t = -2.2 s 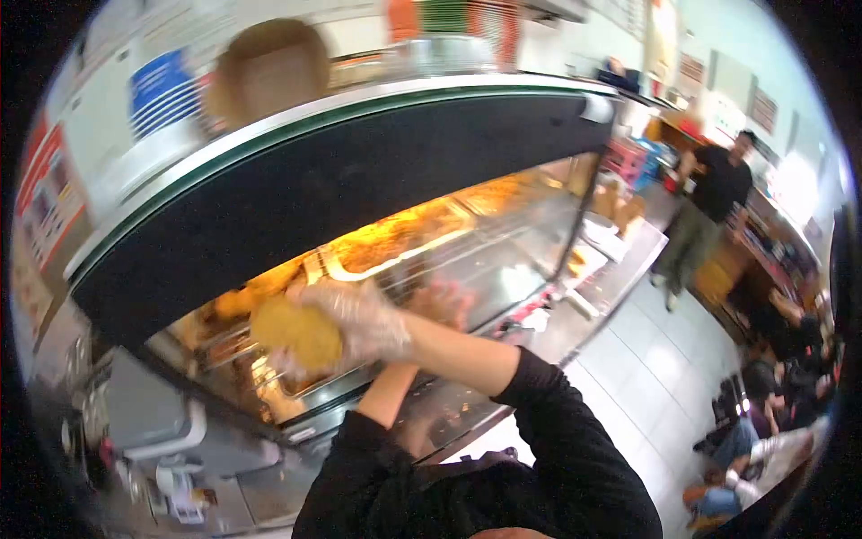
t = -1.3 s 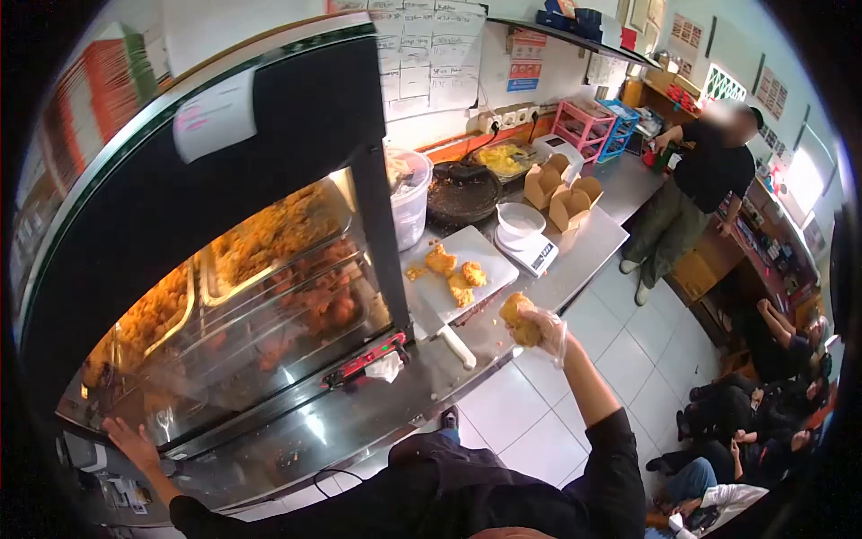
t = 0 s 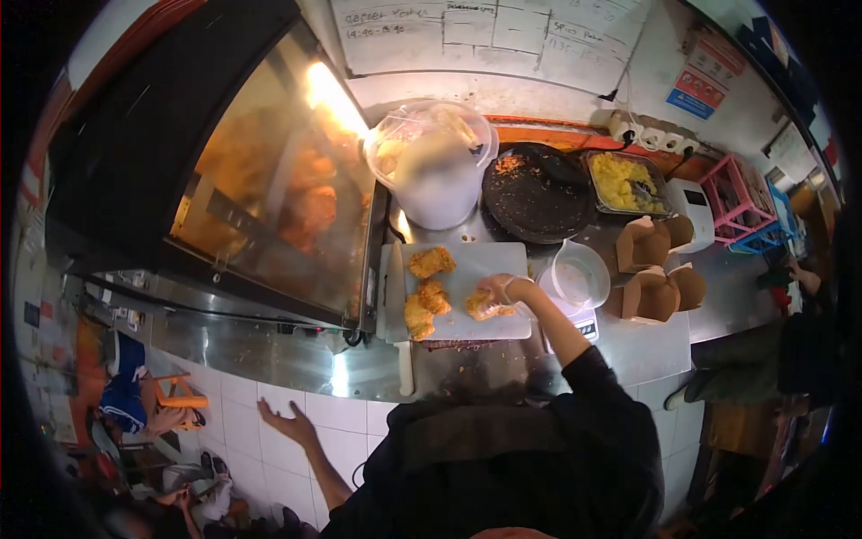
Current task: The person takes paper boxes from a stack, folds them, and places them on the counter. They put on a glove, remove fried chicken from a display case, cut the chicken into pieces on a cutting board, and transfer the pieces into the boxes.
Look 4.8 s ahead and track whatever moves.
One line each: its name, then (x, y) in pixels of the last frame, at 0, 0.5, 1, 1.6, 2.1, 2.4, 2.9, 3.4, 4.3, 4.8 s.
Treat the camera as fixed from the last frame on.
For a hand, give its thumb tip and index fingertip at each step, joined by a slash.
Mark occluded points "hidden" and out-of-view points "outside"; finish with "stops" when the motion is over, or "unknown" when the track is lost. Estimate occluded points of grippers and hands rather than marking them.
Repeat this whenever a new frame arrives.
white-handled knife: (400, 321) (400, 321) (391, 316) (392, 319) (502, 317) (501, 315) (497, 316) (489, 311) (501, 324) (505, 307)
left hand: (288, 404)/(258, 400) (314, 387)/(290, 374) (357, 368)/(342, 351) (379, 340)/(369, 323) (519, 261)/(522, 253) (515, 250)/(513, 252) (513, 251)/(510, 251) (510, 247)/(508, 245) (527, 257)/(528, 247) (525, 246)/(527, 237)
right hand: (480, 306)/(475, 290) (463, 284)/(466, 274) (393, 371)/(414, 354) (399, 374)/(400, 373) (507, 343)/(516, 349) (511, 335)/(513, 347) (507, 341)/(510, 348) (496, 338)/(501, 346) (505, 356)/(509, 364) (515, 333)/(516, 344)

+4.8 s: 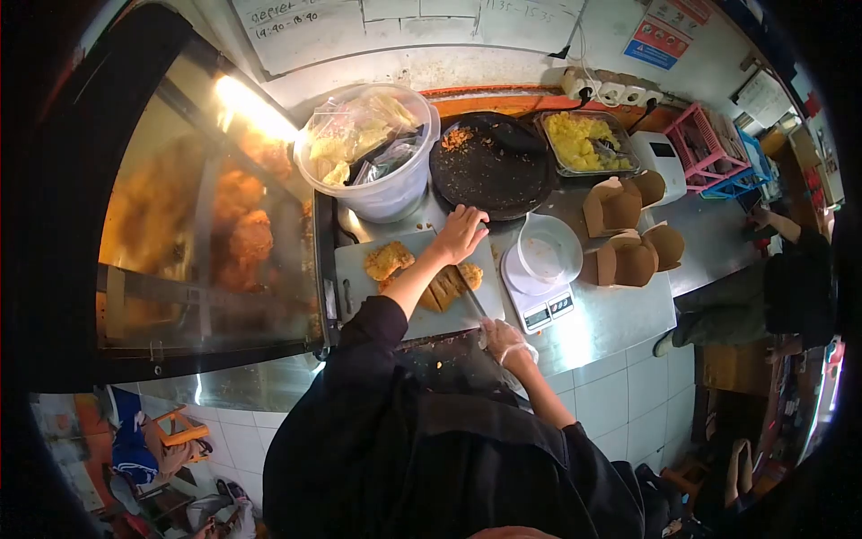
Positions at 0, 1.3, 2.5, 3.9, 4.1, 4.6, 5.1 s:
white-handled knife: (473, 295) (525, 293) (489, 268) (483, 257) (483, 257) (486, 266) (508, 299)
left hand: (485, 229)/(485, 218) (420, 228)/(416, 212) (384, 316)/(389, 312) (373, 341)/(378, 336) (377, 339)/(383, 336) (383, 329)/(387, 326) (410, 234)/(410, 229)
right hand: (488, 322)/(491, 331) (542, 323)/(535, 310) (495, 322)/(506, 315) (469, 296)/(472, 281) (474, 300)/(475, 290) (503, 315)/(512, 310) (521, 321)/(520, 313)

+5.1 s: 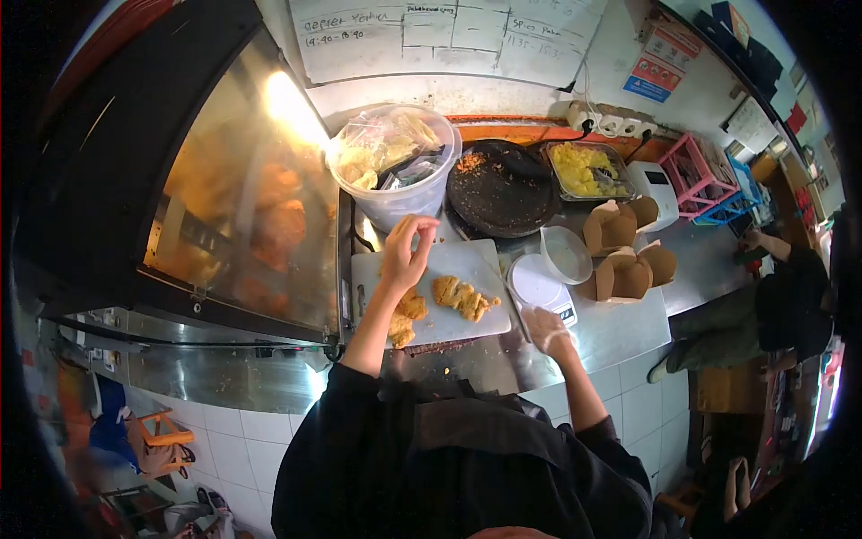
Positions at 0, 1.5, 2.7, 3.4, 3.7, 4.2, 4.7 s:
fried chicken piece: (463, 298) (463, 298) (463, 298) (463, 298) (463, 298) (437, 293) (436, 286)
white-handled knife: (516, 307) (485, 316) (492, 317) (373, 311) (363, 302) stops
left hand: (437, 231)/(437, 228) (484, 273)/(486, 252) (494, 276)/(492, 249) (363, 384)/(361, 375) (350, 389)/(348, 381) (355, 382)/(355, 375) (357, 372)/(358, 364)
right hand: (527, 327)/(526, 320) (506, 328)/(509, 334) (518, 333)/(524, 339) (363, 357)/(371, 350) (357, 356)/(370, 346) (431, 304)/(446, 268) (427, 299)/(426, 269)

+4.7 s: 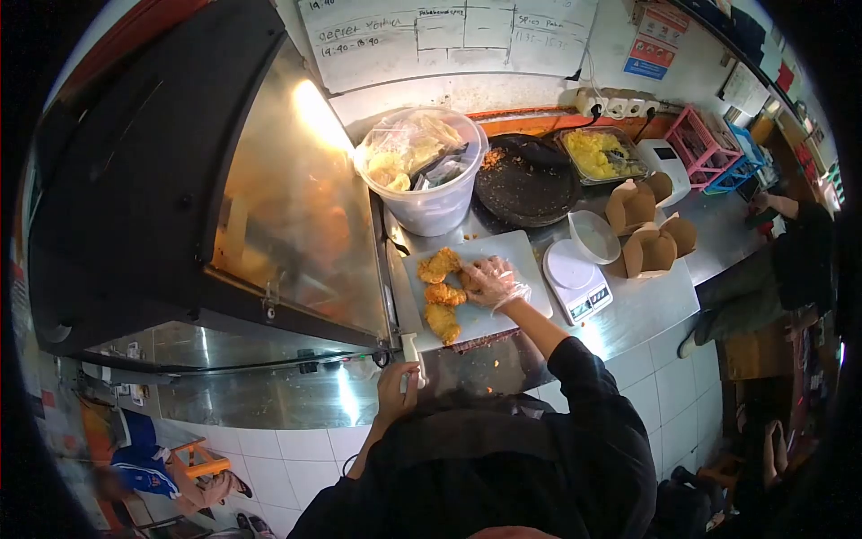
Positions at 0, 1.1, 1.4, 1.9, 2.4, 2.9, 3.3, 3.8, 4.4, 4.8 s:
fried chicken piece: (478, 280) (503, 262) (511, 255) (581, 232) (645, 248) (647, 256) stops
left hand: (414, 373)/(414, 366) (471, 338)/(469, 332) (488, 328)/(487, 324) (516, 311)/(514, 305) (534, 303)/(533, 296) (510, 316)/(508, 311) (435, 360)/(429, 353) (382, 387)/(375, 380) (392, 374)/(383, 369) (400, 369)/(390, 364)
right hand: (470, 294)/(466, 265) (499, 250)/(498, 246) (513, 241)/(503, 240) (587, 220)/(575, 215) (646, 251)/(642, 238) (651, 247)/(651, 244) (572, 264)/(566, 250) (465, 296)/(464, 287) (636, 244)/(636, 244) (659, 244)/(661, 244)

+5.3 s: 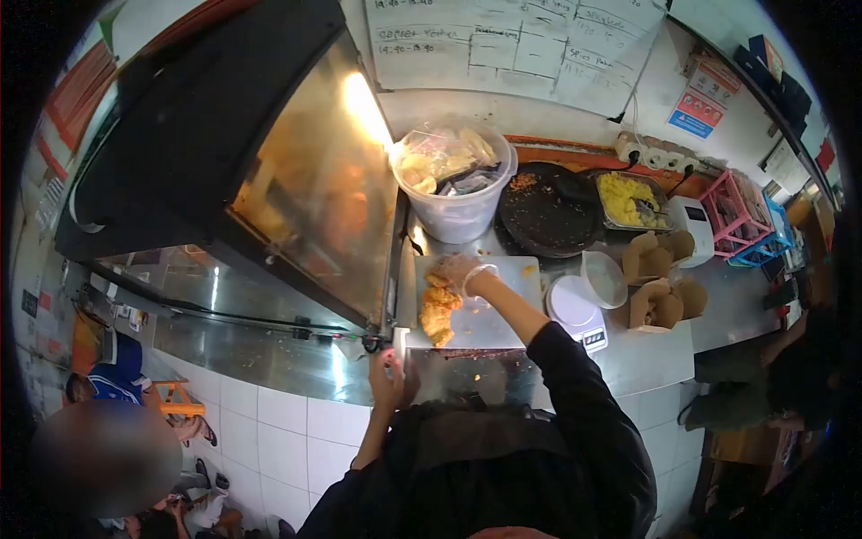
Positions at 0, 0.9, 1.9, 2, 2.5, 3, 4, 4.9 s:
fried chicken piece: (442, 278) (497, 306) stops
white-handled knife: (405, 299) (409, 305) (506, 322) (504, 321) (503, 318) (494, 319) (518, 314) (521, 314)
left hand: (397, 360)/(393, 352) (412, 377)/(392, 366) (535, 262)/(531, 262) (535, 260)/(532, 260) (530, 253)/(529, 251) (520, 253)/(519, 251) (545, 252)/(542, 251) (547, 264)/(543, 262)
right hand: (455, 284)/(437, 269) (408, 361)/(409, 351) (512, 349)/(507, 368) (507, 350)/(504, 365) (510, 352)/(504, 373) (502, 348)/(496, 369) (522, 345)/(518, 363) (525, 344)/(523, 364)

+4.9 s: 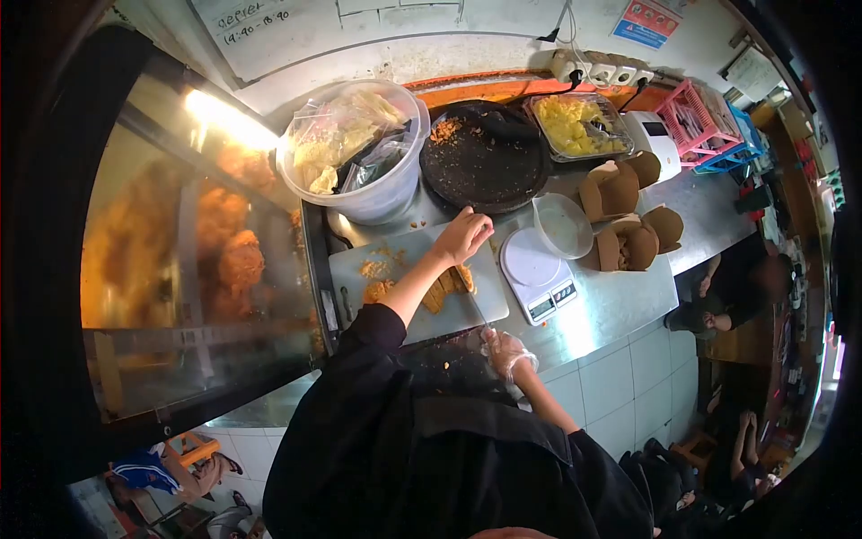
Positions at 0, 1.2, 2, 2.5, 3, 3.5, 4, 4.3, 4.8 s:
white-handled knife: (474, 300) (510, 298) (497, 280) (378, 327) (357, 326) (357, 326) (357, 326) (346, 336) (339, 332)
left hand: (493, 230)/(488, 228) (364, 300)/(377, 297) (369, 319)/(378, 316) (343, 358)/(323, 349) (346, 370)/(330, 359) stops
right hand: (488, 327)/(491, 343) (533, 321)/(536, 325) (545, 311)/(553, 311) (420, 366)/(417, 352) (455, 317)/(445, 302) (477, 282)/(477, 270) (475, 280)/(475, 263) (478, 271)/(480, 252) (456, 294)/(464, 259)

